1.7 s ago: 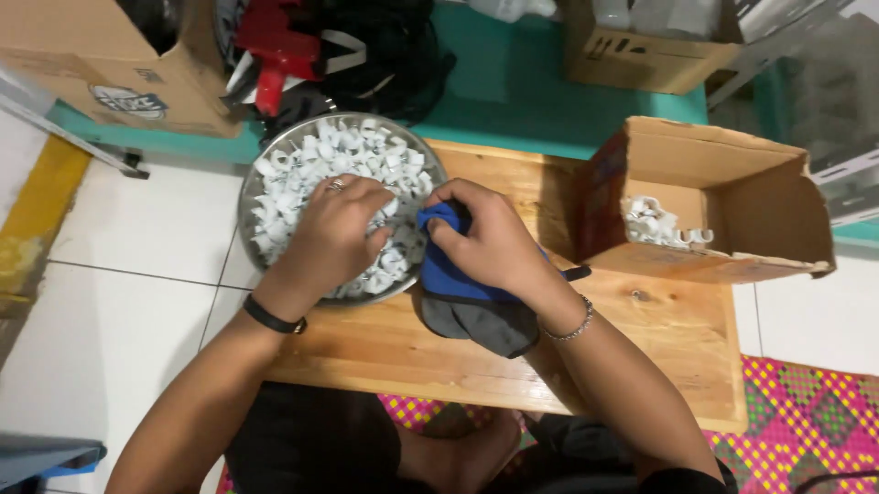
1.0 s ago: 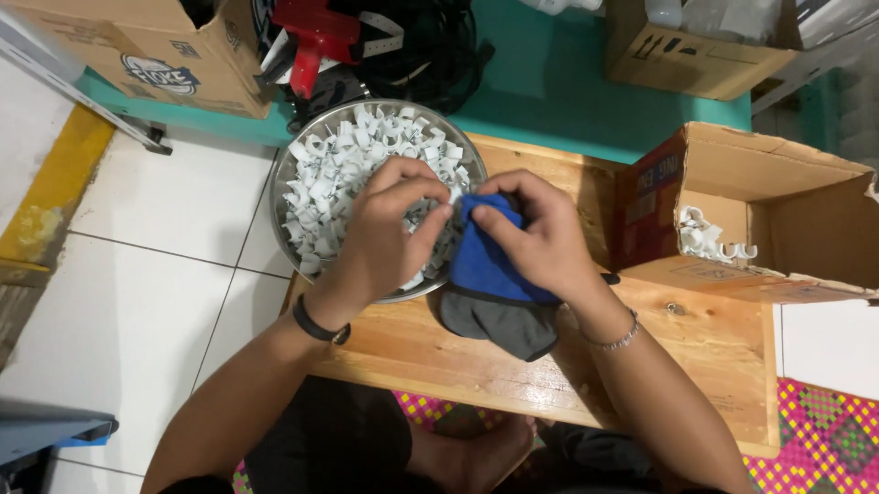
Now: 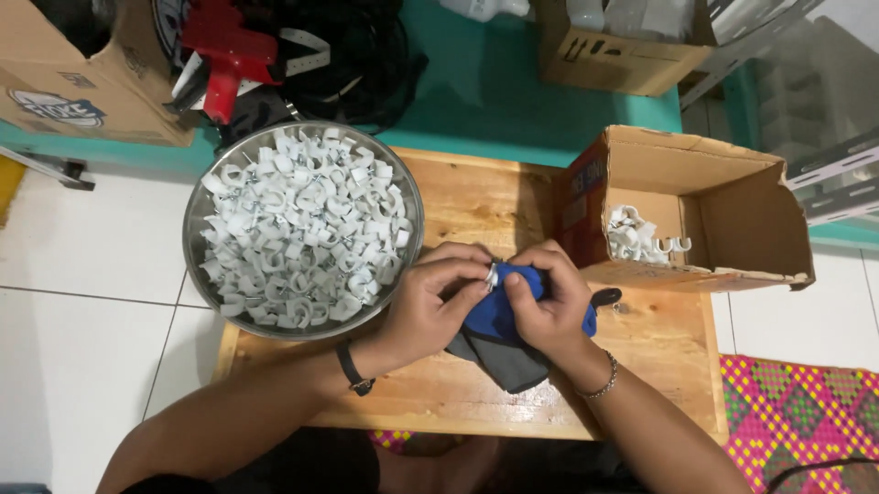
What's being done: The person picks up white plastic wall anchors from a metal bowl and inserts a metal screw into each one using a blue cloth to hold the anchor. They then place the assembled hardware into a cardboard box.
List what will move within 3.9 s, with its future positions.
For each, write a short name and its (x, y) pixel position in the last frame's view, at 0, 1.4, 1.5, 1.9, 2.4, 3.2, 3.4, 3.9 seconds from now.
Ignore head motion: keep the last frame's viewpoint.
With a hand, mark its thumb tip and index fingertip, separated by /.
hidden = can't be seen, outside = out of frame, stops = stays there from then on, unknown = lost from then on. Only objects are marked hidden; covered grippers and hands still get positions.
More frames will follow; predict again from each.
blue and gray cloth: (505, 321) (512, 329) stops
white plastic clip with nail: (492, 277) (488, 281) (488, 280) (495, 298) (494, 284) (497, 285) (493, 291) (493, 280)
left hand: (489, 280)/(493, 273) (481, 287)/(488, 282) (480, 288)/(487, 282) (487, 298)/(491, 295) (486, 292)/(485, 291) (488, 294)/(486, 293) (485, 293)/(486, 292) (483, 288)/(488, 282)
right hand: (511, 271)/(515, 264) (498, 295)/(503, 285) (492, 302)/(493, 293) (508, 293)/(506, 281) (497, 299)/(495, 291) (493, 304)/(494, 299) (508, 291)/(504, 281) (501, 299)/(499, 288)

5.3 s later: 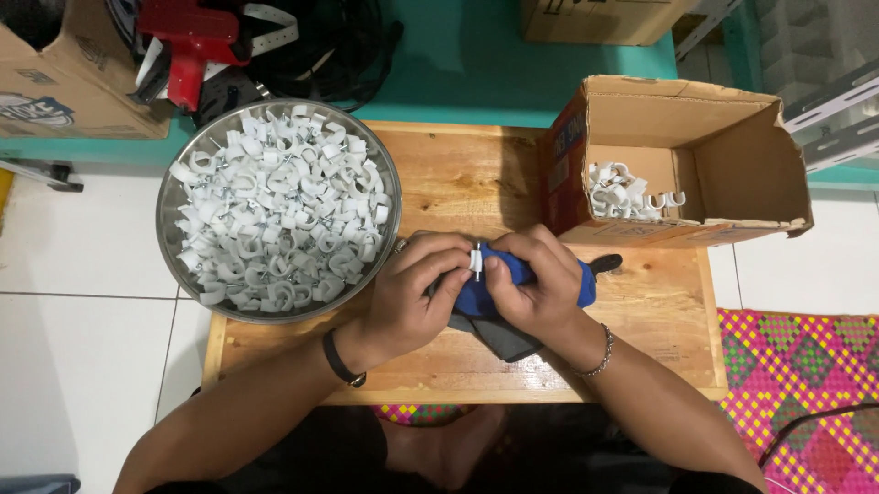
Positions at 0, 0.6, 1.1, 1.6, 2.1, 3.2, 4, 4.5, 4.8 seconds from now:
white plastic clip with nail: (475, 259) (472, 256) (469, 246) (475, 265) (469, 251) (470, 247) stops
right hand: (493, 253)/(492, 249) (491, 260)/(486, 249) (485, 265)/(485, 254) (500, 257)/(499, 247) (484, 266)/(483, 254) (482, 269)/(484, 257) (479, 254)/(483, 238) (479, 260)/(482, 246) (487, 252)/(496, 240)

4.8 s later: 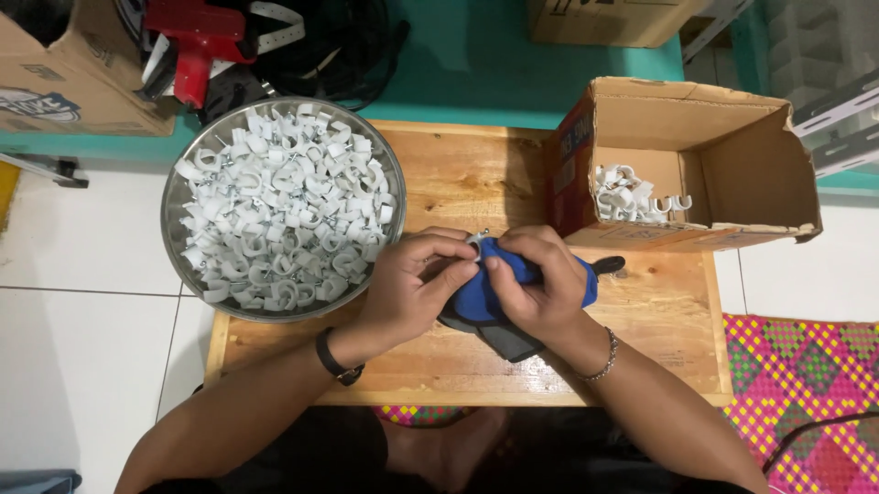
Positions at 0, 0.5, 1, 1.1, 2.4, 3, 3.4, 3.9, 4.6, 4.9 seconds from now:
white plastic clip with nail: (477, 243) (475, 270) (472, 254) (470, 254) (479, 249) (478, 249) (467, 245) (471, 245) (476, 253) (470, 246)
left hand: (477, 263)/(477, 255) (472, 258)/(479, 249) (468, 252)/(473, 245) (463, 249)/(467, 240) (468, 259)/(477, 254) (469, 262)/(473, 259) (466, 260)/(470, 256) stops
right hand: (491, 254)/(500, 242) (491, 261)/(501, 247) (480, 280)/(486, 268) (472, 286)/(480, 275) (478, 276)/(489, 264) (484, 266)/(487, 257) (488, 257)/(497, 245) (476, 268)/(476, 255) (493, 255)/(492, 244) (486, 265)/(485, 251)

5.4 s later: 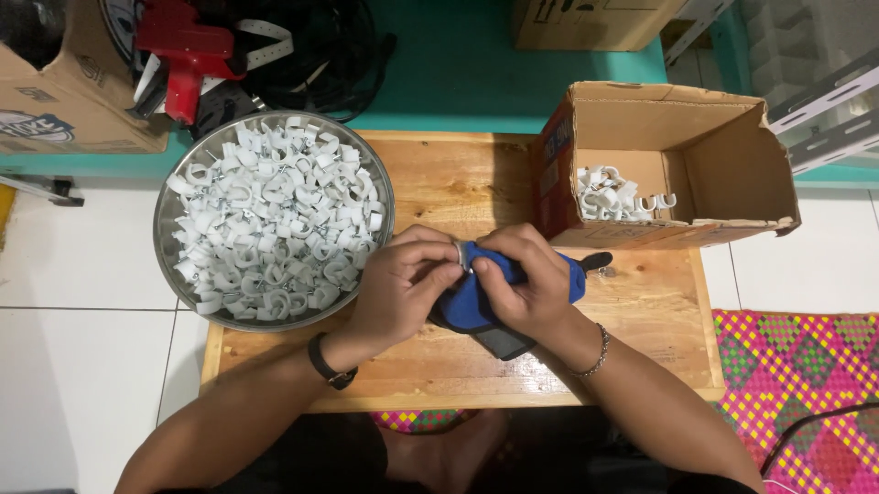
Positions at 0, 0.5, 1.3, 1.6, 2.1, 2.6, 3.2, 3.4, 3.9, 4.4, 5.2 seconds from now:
right hand: (479, 257)/(478, 245) (464, 270)/(470, 262) (471, 268)/(476, 261) (471, 268)/(475, 258) (468, 274)/(472, 266) (470, 278)/(473, 267) (471, 273)/(474, 262) (474, 272)/(478, 261) (478, 266)/(479, 255) (492, 248)/(490, 240) (470, 264)/(476, 256)

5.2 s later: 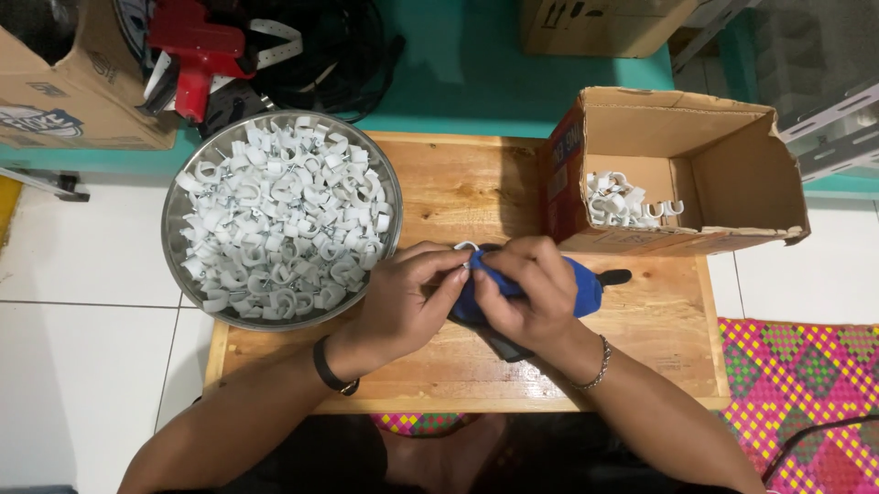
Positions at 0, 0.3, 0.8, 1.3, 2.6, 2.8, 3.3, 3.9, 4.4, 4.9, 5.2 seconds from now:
blue and gray cloth: (508, 296) (508, 297) (492, 307) (499, 307) (501, 306) (501, 306) (501, 303) (495, 304) (497, 305) (602, 308) (676, 291)
white plastic clip with nail: (466, 252) (465, 254) (468, 261) (467, 272) (468, 264) (473, 262) (472, 264) (462, 256) (455, 255) (603, 213) (681, 206)
left hand: (465, 268)/(475, 254) (464, 269)/(472, 254) (460, 271)/(465, 259) (472, 281)/(483, 275) (466, 271)/(471, 269) (463, 270)/(467, 269) (461, 274)/(466, 270) (455, 259)/(458, 260) (450, 254)/(456, 257) (599, 213)/(595, 215) (679, 195)/(675, 199)
right hand: (478, 268)/(485, 260) (479, 270)/(483, 263) (504, 294)/(509, 280) (483, 284)/(481, 270) (480, 268)/(483, 260) (471, 280)/(476, 273) (472, 283)/(475, 276) (464, 283)/(470, 276) (467, 277)/(469, 271) (670, 241)/(683, 232) (725, 207)/(742, 200)

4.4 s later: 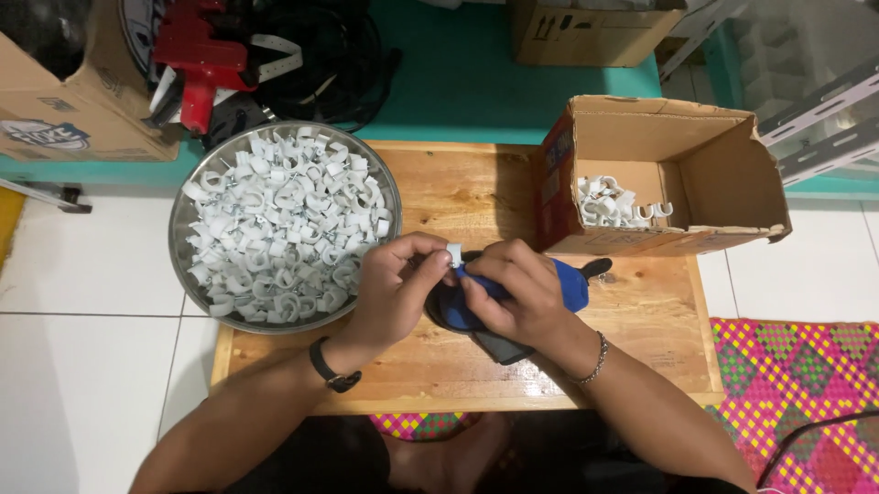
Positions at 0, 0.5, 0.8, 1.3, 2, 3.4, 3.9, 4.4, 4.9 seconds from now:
blue and gray cloth: (494, 302) (595, 301) (666, 284) (652, 280) (448, 294) (499, 293) (494, 303) (498, 307) (501, 309)
white plastic clip with nail: (453, 255) (593, 210) (669, 202) hidden hidden hidden hidden hidden hidden
white plastic clip with nail: hidden hidden hidden hidden hidden (479, 243) (473, 268) (472, 265) (473, 273)
left hand: (447, 254)/(454, 257) (589, 210)/(586, 212) (667, 192)/(663, 195) (656, 182)/(655, 183) (341, 235)/(348, 215) (477, 251)/(483, 237) (471, 266)/(480, 262) (466, 266)/(474, 264) (468, 272)/(480, 272)
right hand: (465, 275)/(467, 269) (658, 235)/(670, 226) (710, 201)/(726, 194) (695, 201)/(707, 192) (426, 244)/(413, 228) (498, 249)/(506, 233) (496, 260)/(498, 251) (478, 283)/(484, 271) (486, 280)/(488, 269)

